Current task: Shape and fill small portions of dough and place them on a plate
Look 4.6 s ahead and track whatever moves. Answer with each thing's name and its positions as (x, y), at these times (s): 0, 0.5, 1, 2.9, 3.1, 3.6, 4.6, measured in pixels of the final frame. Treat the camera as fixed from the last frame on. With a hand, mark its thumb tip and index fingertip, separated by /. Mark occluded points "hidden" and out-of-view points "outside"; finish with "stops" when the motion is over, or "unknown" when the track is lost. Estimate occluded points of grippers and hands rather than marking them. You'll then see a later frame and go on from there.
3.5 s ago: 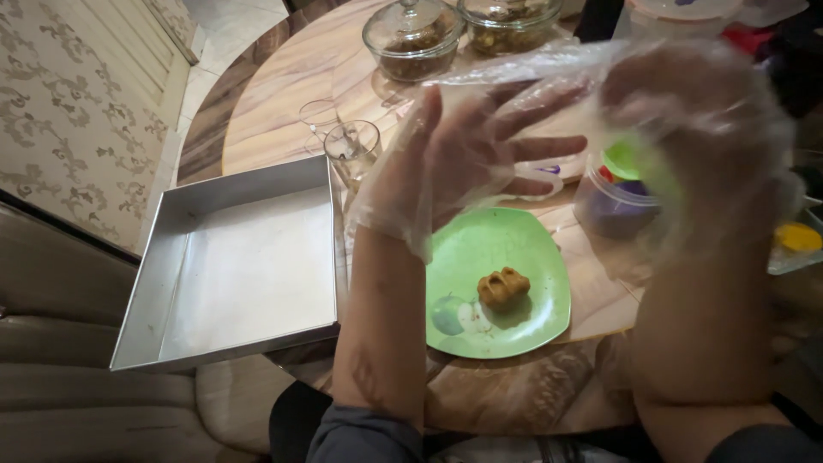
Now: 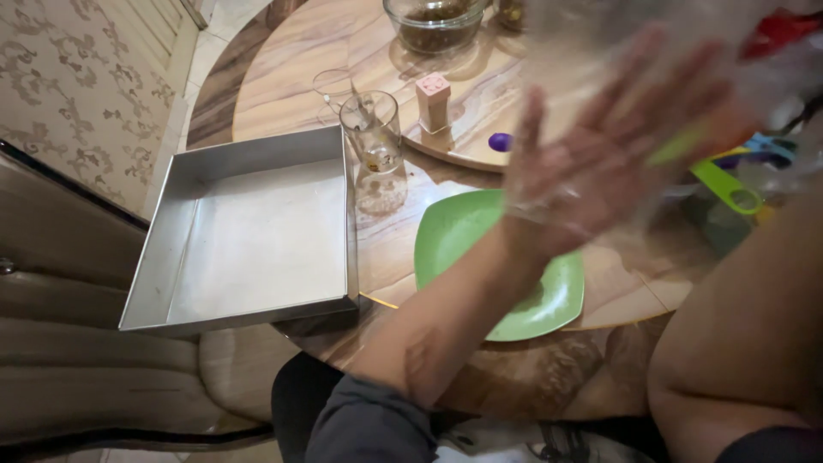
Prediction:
left hand: (530, 85)/(658, 31) (449, 85)/(477, 19) (508, 64)/(491, 32) (580, 96)/(594, 74) (607, 94)/(606, 50) (556, 69)/(562, 16) (512, 55)/(496, 16)

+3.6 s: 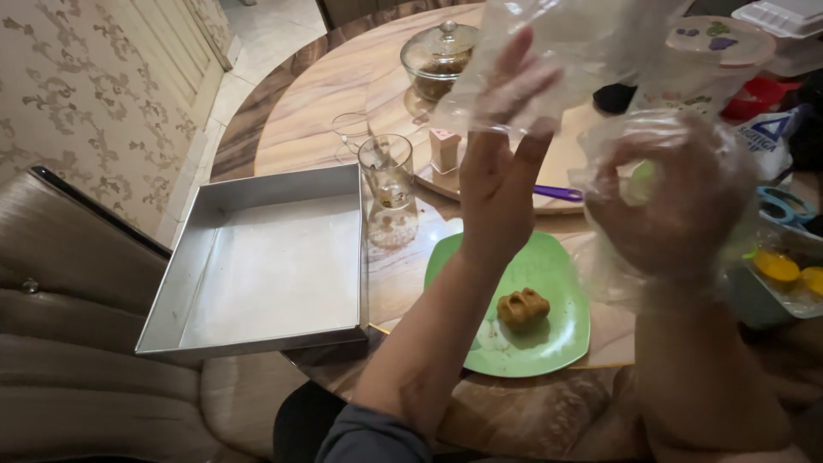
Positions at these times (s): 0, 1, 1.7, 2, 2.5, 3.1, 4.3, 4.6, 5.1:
left hand: (552, 124)/(556, 83) (515, 109)/(501, 76) (505, 103)/(534, 93) (506, 92)/(592, 89) (559, 167)/(537, 106) (397, 99)/(488, 29) (406, 114)/(458, 60) (407, 97)/(453, 44) (387, 94)/(453, 43)
right hand: (606, 143)/(613, 147) (552, 161)/(550, 173) (525, 173)/(529, 183) (526, 175)/(528, 181) (557, 200)/(557, 203) (542, 208)/(538, 208) (485, 252)/(470, 249) (477, 254)/(465, 253) (485, 250)/(489, 269)

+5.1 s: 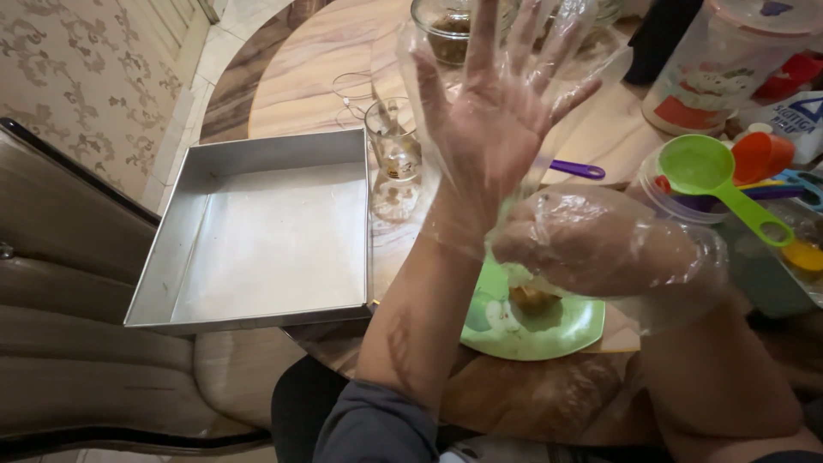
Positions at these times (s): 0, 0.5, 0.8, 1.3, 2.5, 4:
left hand: (410, 50)/outside (459, 58)/outside (458, 47)/outside (524, 42)/outside (334, 47)/(341, 4) (574, 264)/(554, 275)
right hand: (511, 233)/(518, 254) (496, 293)/(488, 238) (479, 213)/(478, 199) (534, 250)/(489, 263) (486, 281)/(511, 289) (602, 166)/(573, 171)

